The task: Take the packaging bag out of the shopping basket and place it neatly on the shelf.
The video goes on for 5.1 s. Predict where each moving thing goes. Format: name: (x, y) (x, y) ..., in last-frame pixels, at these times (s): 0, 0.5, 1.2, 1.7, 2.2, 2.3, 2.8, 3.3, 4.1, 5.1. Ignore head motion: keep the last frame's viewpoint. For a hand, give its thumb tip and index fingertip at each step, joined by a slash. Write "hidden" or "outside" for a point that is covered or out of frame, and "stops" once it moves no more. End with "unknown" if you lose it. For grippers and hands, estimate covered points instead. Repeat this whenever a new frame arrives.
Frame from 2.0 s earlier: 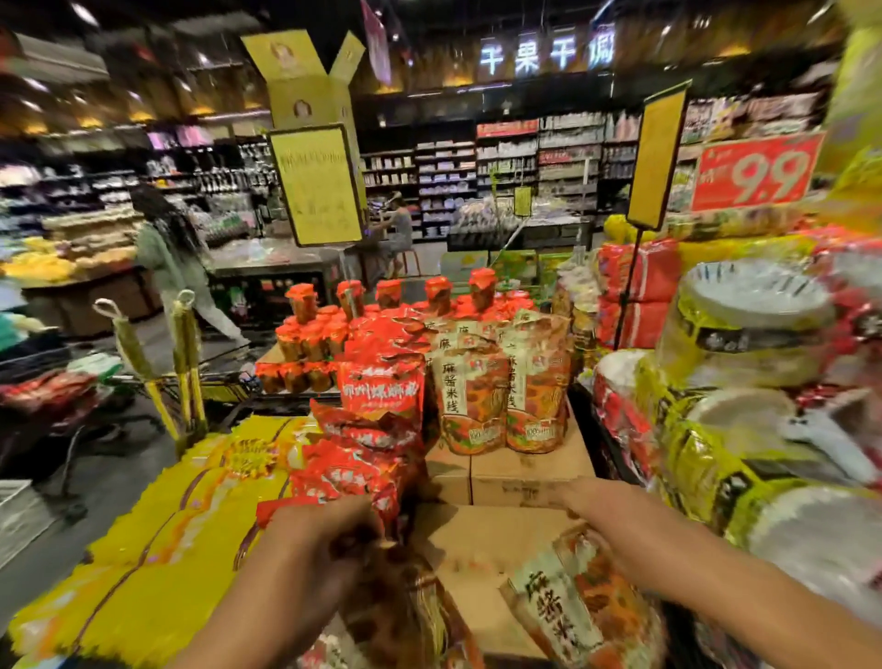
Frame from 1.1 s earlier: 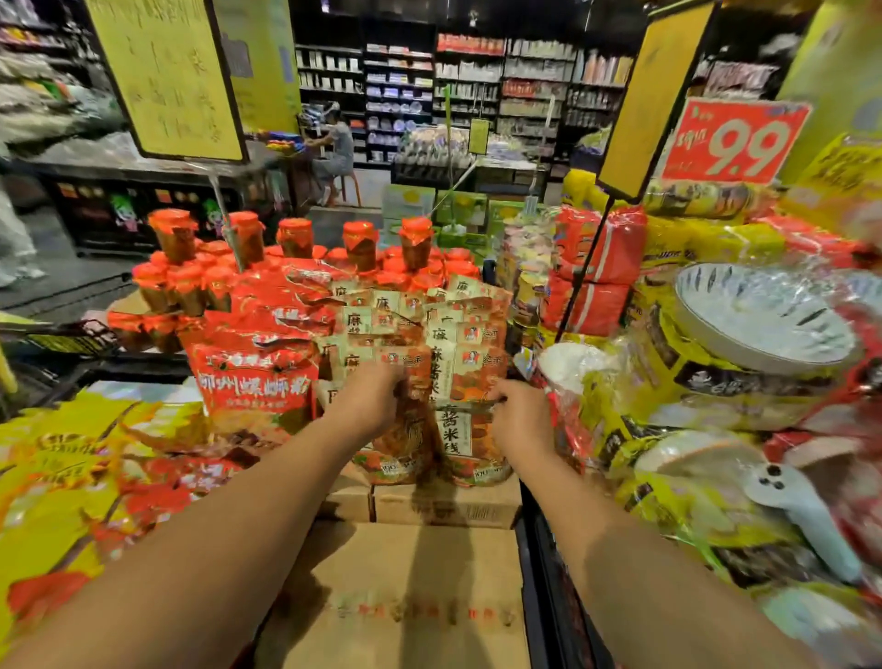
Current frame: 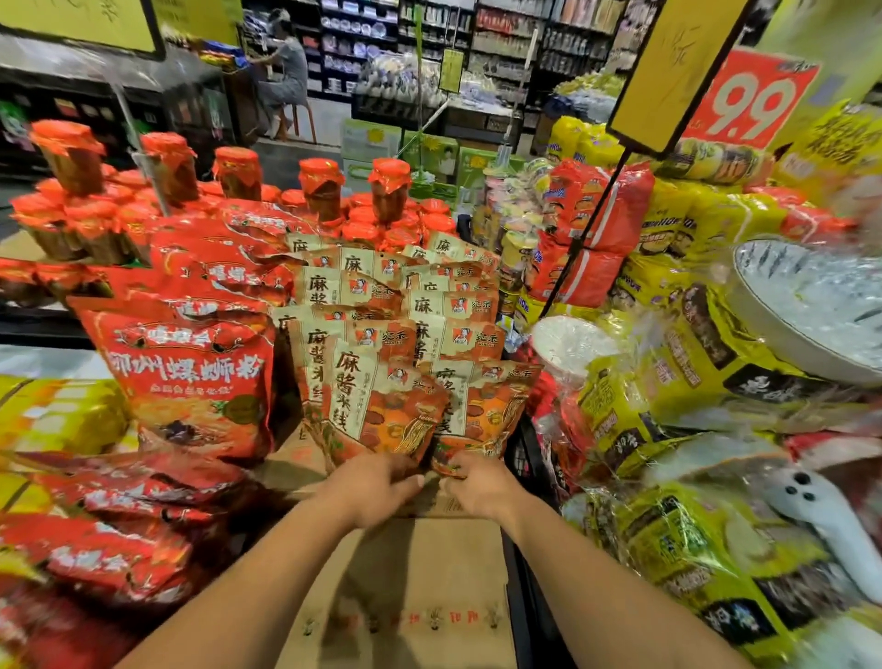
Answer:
orange rice noodle pouch: (478, 411) (476, 406) (478, 393) stops
left hand: (421, 476)/(413, 470) (408, 460)/(406, 454) unknown
right hand: (439, 485)/(444, 468) (441, 499)/(450, 460) outside unknown

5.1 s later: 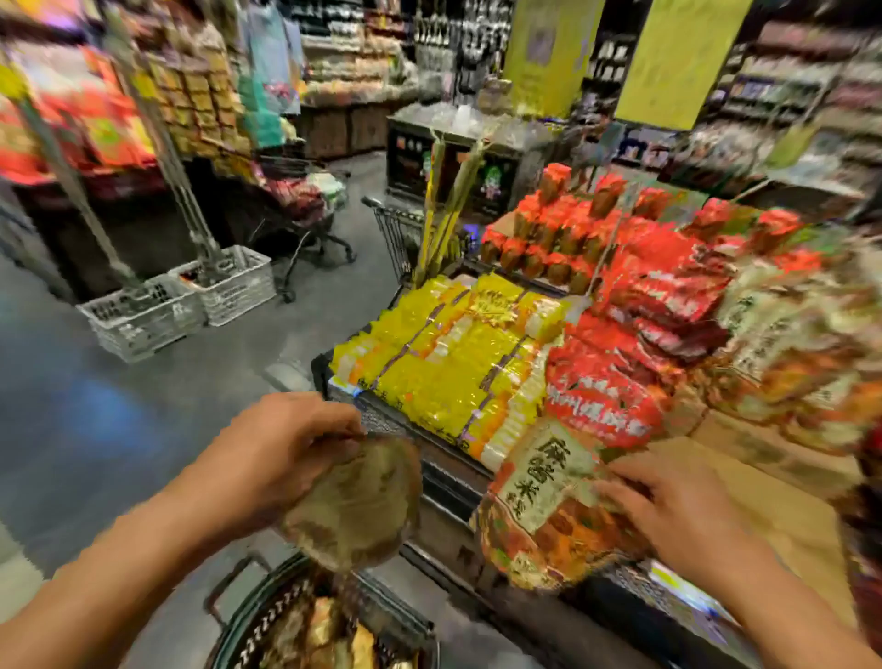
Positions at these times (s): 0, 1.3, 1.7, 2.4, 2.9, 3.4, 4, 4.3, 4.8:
orange rice noodle pouch: (354, 499) (768, 433) (747, 413) (725, 415) (725, 409) (722, 396) stops
orange rice noodle pouch: (554, 508) outside outside (844, 437) (835, 438) (855, 437) stops
left hand: (362, 446)/(364, 440) (806, 369)/(796, 353) (770, 370)/(774, 373) (751, 374)/(747, 378) (753, 366)/(741, 357) (782, 345)/(761, 327) (380, 557)/(376, 542) outside outside
right hand: (591, 480)/(602, 496) outside outside outside/(864, 427) (873, 421)/(870, 404) (833, 379)/(827, 353) (510, 491)/(492, 456) (383, 591)/(377, 555) outside

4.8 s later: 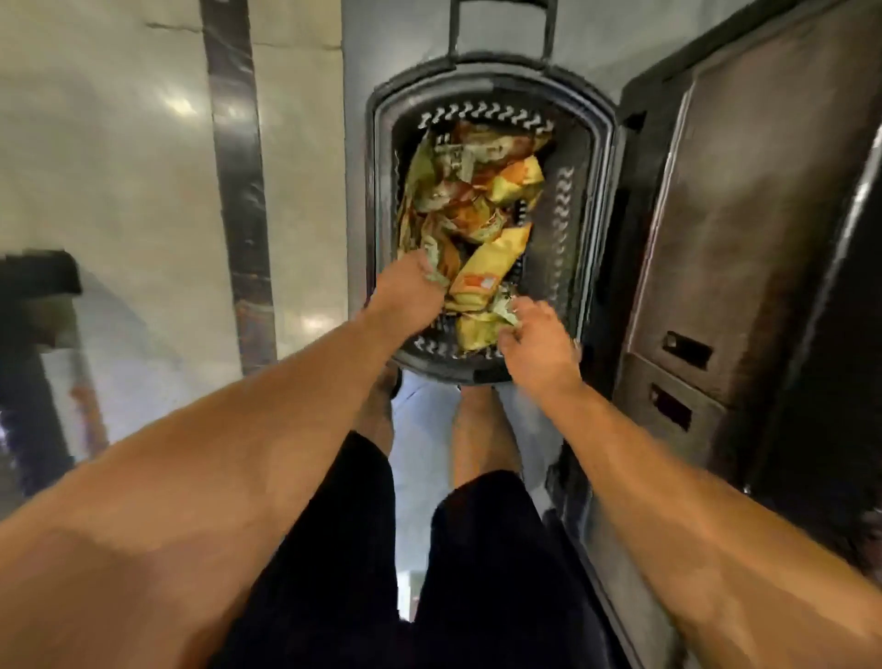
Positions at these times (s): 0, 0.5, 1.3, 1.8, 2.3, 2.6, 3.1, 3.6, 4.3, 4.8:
orange rice noodle pouch: (438, 252) (438, 250) (468, 239) hidden hidden hidden hidden hidden outside outside
orange rice noodle pouch: (471, 214) (445, 201) (525, 194) hidden hidden hidden hidden hidden outside outside
left hand: (437, 284)/(435, 286) (434, 283)/(421, 276) (460, 284)/(458, 295) unknown
right hand: (506, 331)/(509, 310) (459, 201)/(449, 156) (576, 217)/(564, 219) unknown

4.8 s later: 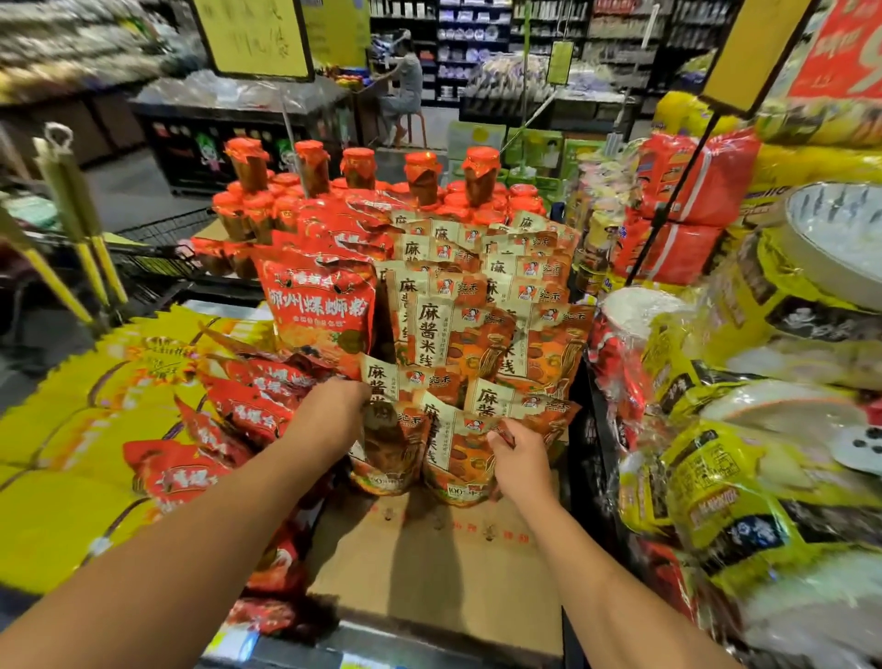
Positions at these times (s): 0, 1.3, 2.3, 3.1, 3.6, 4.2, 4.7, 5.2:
orange rice noodle pouch: (389, 444) hidden hidden hidden hidden hidden hidden (367, 440)
orange rice noodle pouch: hidden outside outside outside outside outside outside (393, 541)
left hand: (344, 409)/(356, 416) outside outside outside outside outside outside (320, 532)/(361, 526)
right hand: (494, 431)/(496, 419) outside outside outside outside outside outside outside

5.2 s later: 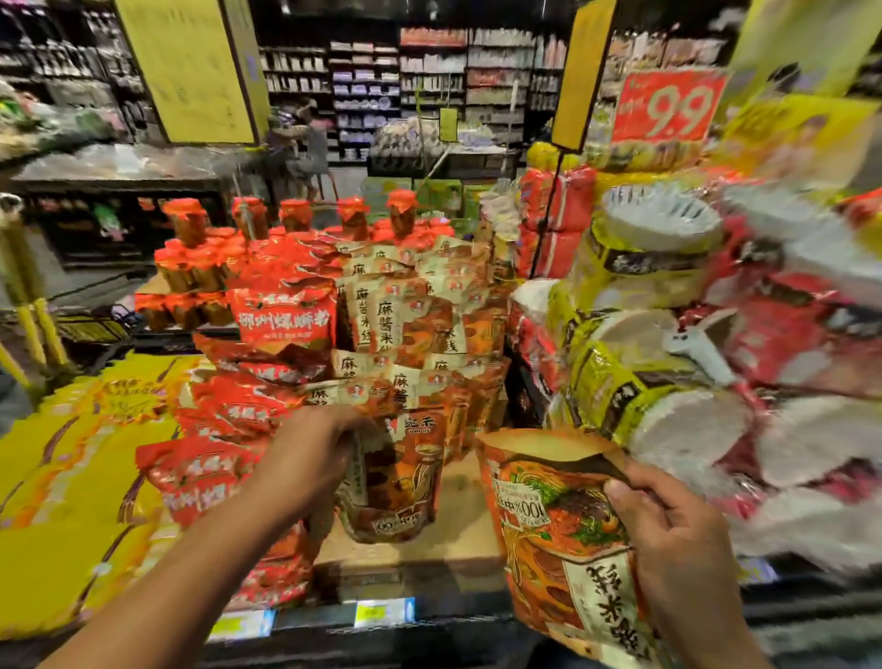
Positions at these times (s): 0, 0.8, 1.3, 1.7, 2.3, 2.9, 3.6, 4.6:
orange rice noodle pouch: (390, 473) (484, 430) stops
orange rice noodle pouch: (572, 545) (607, 492) (517, 433) (439, 487) (366, 443) (384, 441) (373, 433) (373, 433)
left hand: (347, 436)/(375, 426) (475, 394)/(494, 391) (473, 494)/(486, 505) (375, 483)/(387, 472) (356, 393)/(354, 401) (370, 399)/(376, 392) outside outside
right hand: (609, 490)/(601, 476) (650, 449)/(648, 446) (598, 386)/(595, 378) (514, 501)/(506, 496) (518, 542)/(510, 533) (524, 558)/(519, 556) (191, 663)/(195, 636) outside

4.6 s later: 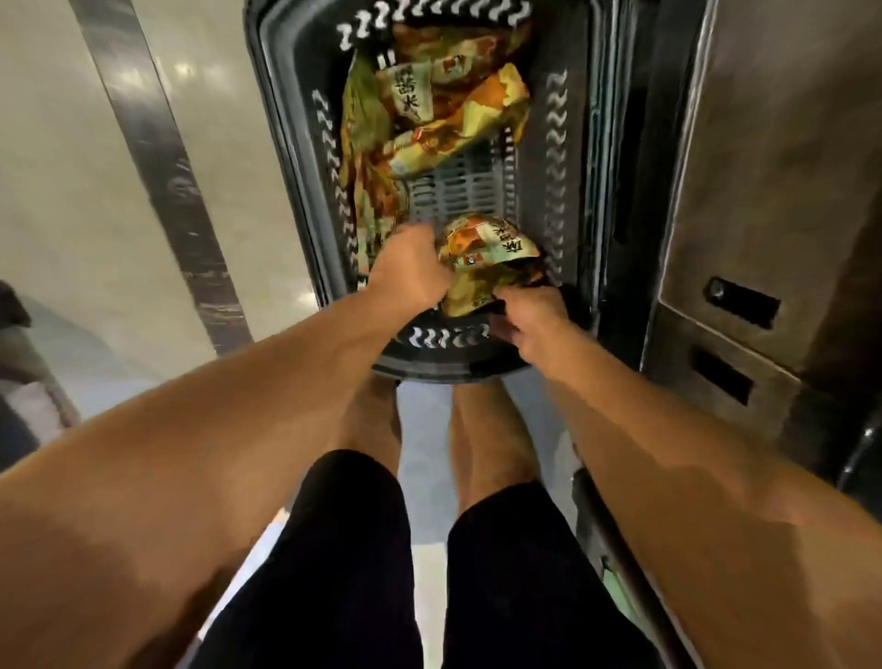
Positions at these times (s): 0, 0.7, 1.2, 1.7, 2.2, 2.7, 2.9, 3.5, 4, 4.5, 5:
orange rice noodle pouch: (482, 241) (458, 210) (587, 197) hidden hidden hidden hidden outside outside outside hidden
orange rice noodle pouch: (485, 286) (496, 281) (743, 458) hidden hidden hidden hidden outside outside outside hidden
left hand: (447, 265)/(438, 265) (430, 248)/(432, 241) (471, 278)/(470, 350) unknown
right hand: (484, 287)/(495, 289) (493, 313)/(484, 313) (693, 458)/(650, 483) unknown

